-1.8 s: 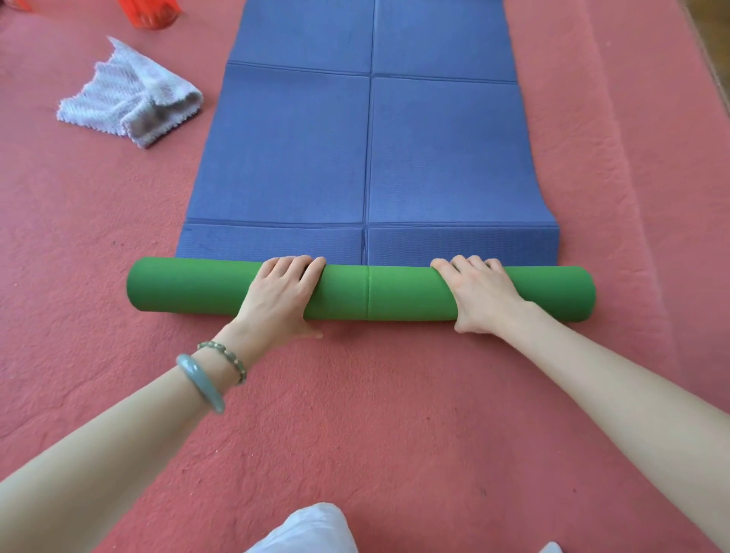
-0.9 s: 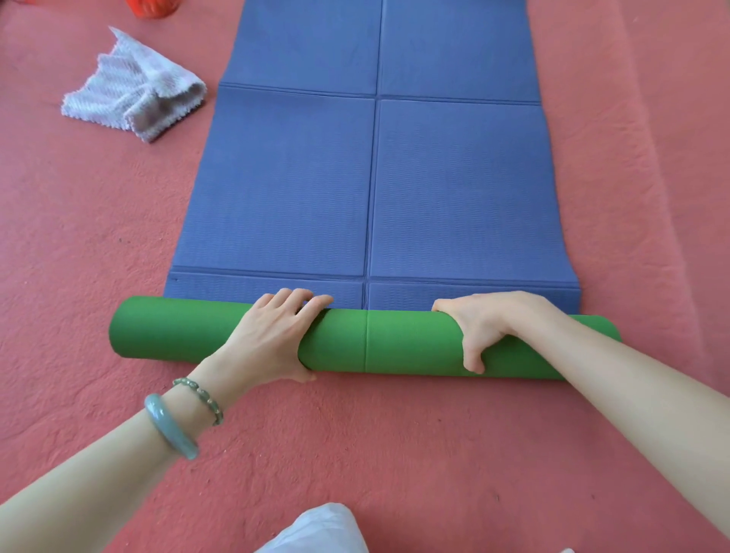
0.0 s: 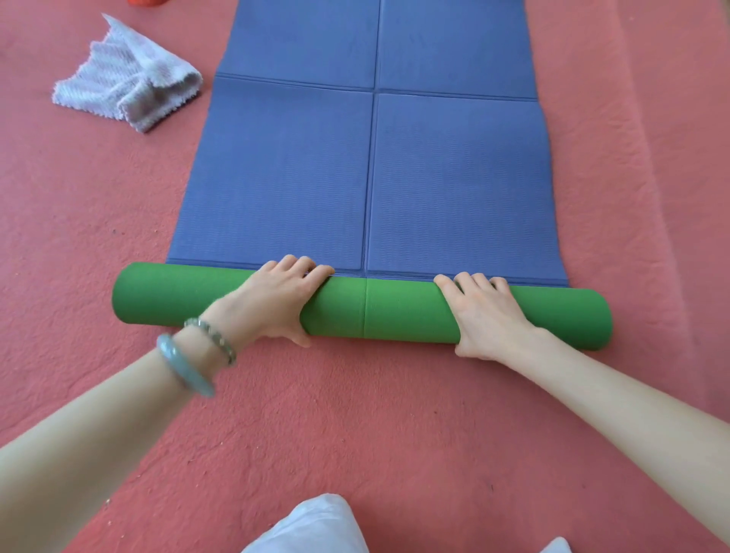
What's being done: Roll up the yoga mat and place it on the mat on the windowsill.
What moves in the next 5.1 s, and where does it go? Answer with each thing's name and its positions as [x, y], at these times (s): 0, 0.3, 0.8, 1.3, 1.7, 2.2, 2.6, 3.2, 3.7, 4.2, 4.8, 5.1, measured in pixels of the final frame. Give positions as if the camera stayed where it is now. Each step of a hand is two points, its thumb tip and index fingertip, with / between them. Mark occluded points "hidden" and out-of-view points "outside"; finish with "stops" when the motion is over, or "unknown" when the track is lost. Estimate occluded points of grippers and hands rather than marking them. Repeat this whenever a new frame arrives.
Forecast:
blue and green yoga mat: [370, 194] [368, 189] [367, 228] [368, 215] [368, 209] [368, 201] [369, 194] [370, 178] [370, 168] [366, 214] [366, 197] [367, 194]
left hand: [305, 348]/[329, 271] [306, 337]/[321, 271] [297, 399]/[316, 334] [310, 375]/[327, 313] [302, 383]/[312, 292] [310, 346]/[321, 280] [300, 355]/[310, 264] [309, 309]/[322, 249] [295, 311]/[309, 250] [279, 386]/[299, 318] [299, 356]/[312, 298] [310, 345]/[318, 289]
right hand: [457, 338]/[436, 272] [457, 335]/[436, 274] [468, 403]/[438, 344] [455, 394]/[429, 308] [447, 369]/[418, 295] [455, 370]/[431, 284] [438, 337]/[414, 262] [444, 321]/[430, 253] [433, 308]/[419, 242] [432, 376]/[412, 306] [430, 357]/[409, 277] [430, 350]/[412, 269]

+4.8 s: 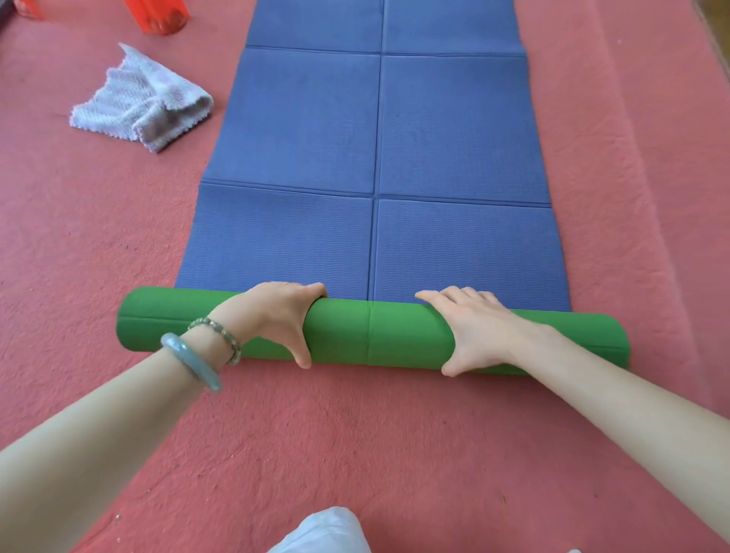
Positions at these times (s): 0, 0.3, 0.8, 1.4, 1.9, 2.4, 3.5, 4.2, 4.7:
blue and green yoga mat: [374, 211] [375, 208] [374, 200] [376, 186] [374, 203] [371, 218] [372, 196] [375, 181] [375, 171]
left hand: [310, 367]/[321, 310] [321, 355]/[328, 301] [309, 349]/[326, 274] [314, 336]/[324, 250] [297, 360]/[314, 285] [298, 370]/[321, 302] [319, 334]/[325, 267] [309, 314]/[326, 241] [314, 296]/[333, 225]
right hand: [439, 366]/[416, 288] [439, 360]/[419, 280] [434, 348]/[419, 270] [439, 325]/[422, 252] [437, 351]/[420, 275] [433, 378]/[411, 288] [450, 345]/[421, 264] [437, 313]/[417, 231] [442, 298]/[422, 227]

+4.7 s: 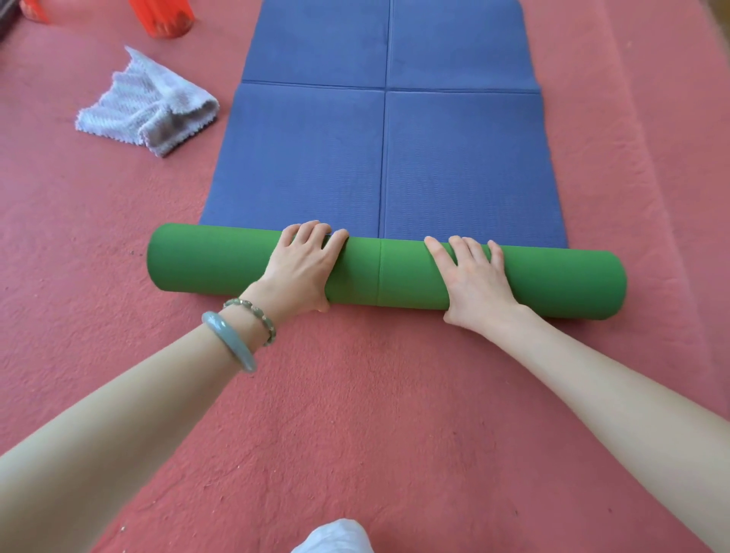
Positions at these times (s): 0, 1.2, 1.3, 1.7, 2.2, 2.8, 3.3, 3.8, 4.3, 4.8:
blue and green yoga mat: [383, 177] [378, 238] [378, 234] [379, 227] [379, 212] [379, 199] [381, 194] [382, 182] [382, 185] [377, 242]
left hand: [321, 303]/[340, 231] [301, 402]/[326, 322] [302, 403]/[325, 318] [317, 382]/[342, 304] [331, 358]/[338, 264] [321, 327]/[336, 254] [319, 338]/[330, 241] [328, 303]/[341, 214] [310, 301]/[331, 231] [297, 385]/[322, 300]
right hand: [451, 305]/[431, 233] [436, 398]/[415, 314] [438, 396]/[413, 311] [437, 379]/[413, 290] [430, 354]/[412, 272] [451, 333]/[427, 246] [456, 322]/[432, 241] [442, 306]/[431, 224] [443, 306]/[430, 225] [445, 383]/[422, 294]

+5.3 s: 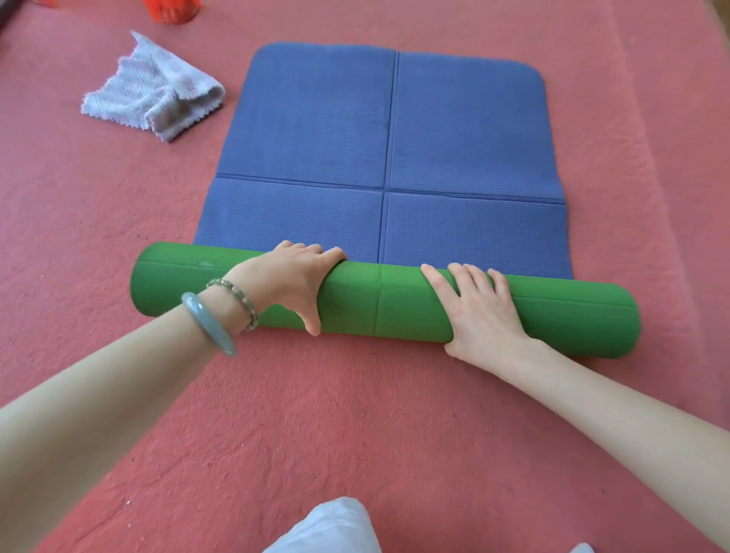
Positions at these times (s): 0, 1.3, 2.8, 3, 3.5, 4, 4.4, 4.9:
blue and green yoga mat: [383, 213] [381, 243] [381, 212] [382, 208] [382, 198] [376, 266] [376, 262] [377, 248]
left hand: [319, 334]/[344, 261] [324, 364]/[341, 293] [338, 311]/[354, 229] [340, 303]/[355, 220] [327, 298]/[345, 216] [307, 397]/[329, 299] [314, 390]/[335, 288] [331, 338]/[355, 254]
right hand: [446, 341]/[425, 259] [448, 367]/[423, 286] [434, 322]/[422, 227] [453, 320]/[430, 231] [441, 295]/[421, 211] [445, 373]/[412, 282] [445, 364]/[410, 279] [433, 340]/[413, 254]

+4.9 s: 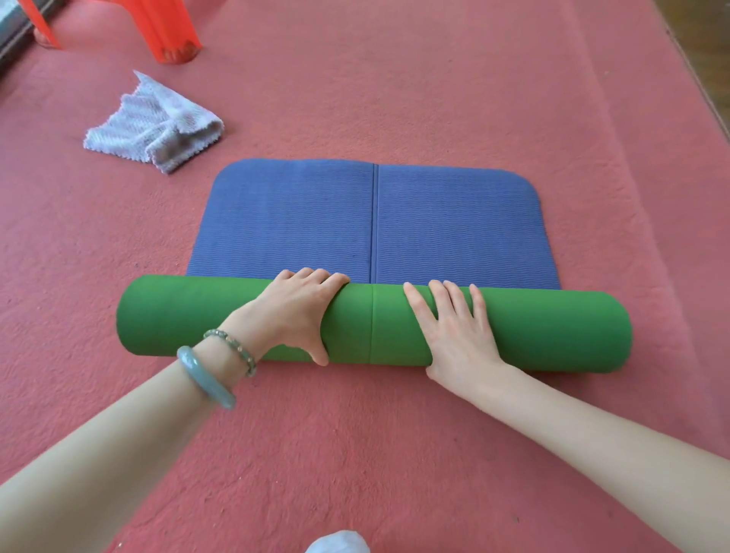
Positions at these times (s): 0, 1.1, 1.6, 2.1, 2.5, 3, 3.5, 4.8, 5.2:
blue and green yoga mat: [373, 274] [373, 252] [373, 311] [372, 303] [374, 294] [374, 285] [375, 274] [374, 327] [375, 317]
left hand: [330, 364]/[352, 280] [311, 354]/[338, 253] [297, 408]/[332, 312] [313, 408]/[343, 301] [325, 358]/[355, 276] [310, 352]/[329, 263] [309, 334]/[316, 240] [294, 419]/[318, 292] [308, 376]/[327, 279]
right hand: [431, 363]/[408, 279] [427, 337]/[408, 253] [436, 420]/[418, 318] [425, 384]/[398, 289] [425, 376]/[408, 281] [415, 345]/[401, 255] [418, 329]/[402, 240] [420, 383]/[401, 283] [420, 367]/[405, 265]

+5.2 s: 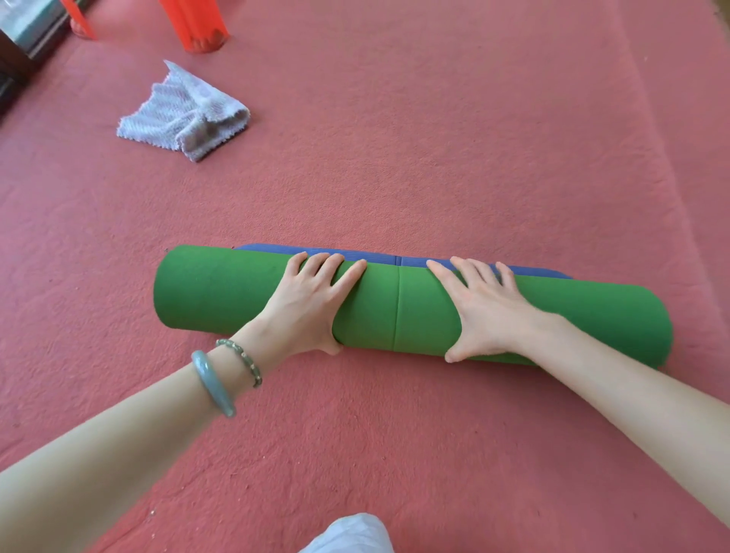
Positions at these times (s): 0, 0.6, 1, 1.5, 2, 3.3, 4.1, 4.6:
blue and green yoga mat: [399, 306] [400, 286] [400, 278] [398, 325] [399, 303] [407, 303] [417, 250] [481, 154]
left hand: [331, 361]/[352, 267] [324, 342]/[349, 249] [330, 321]/[354, 236] [325, 371]/[348, 278] [357, 358]/[366, 258] [379, 326]/[373, 265] [395, 292]/[384, 253] [438, 202]/[429, 167]
right hand: [443, 357]/[431, 254] [449, 333]/[434, 236] [461, 333]/[445, 242] [465, 383]/[444, 283] [458, 347]/[432, 248] [456, 306]/[472, 310] [452, 228]/[490, 215] [570, 112]/[487, 133]

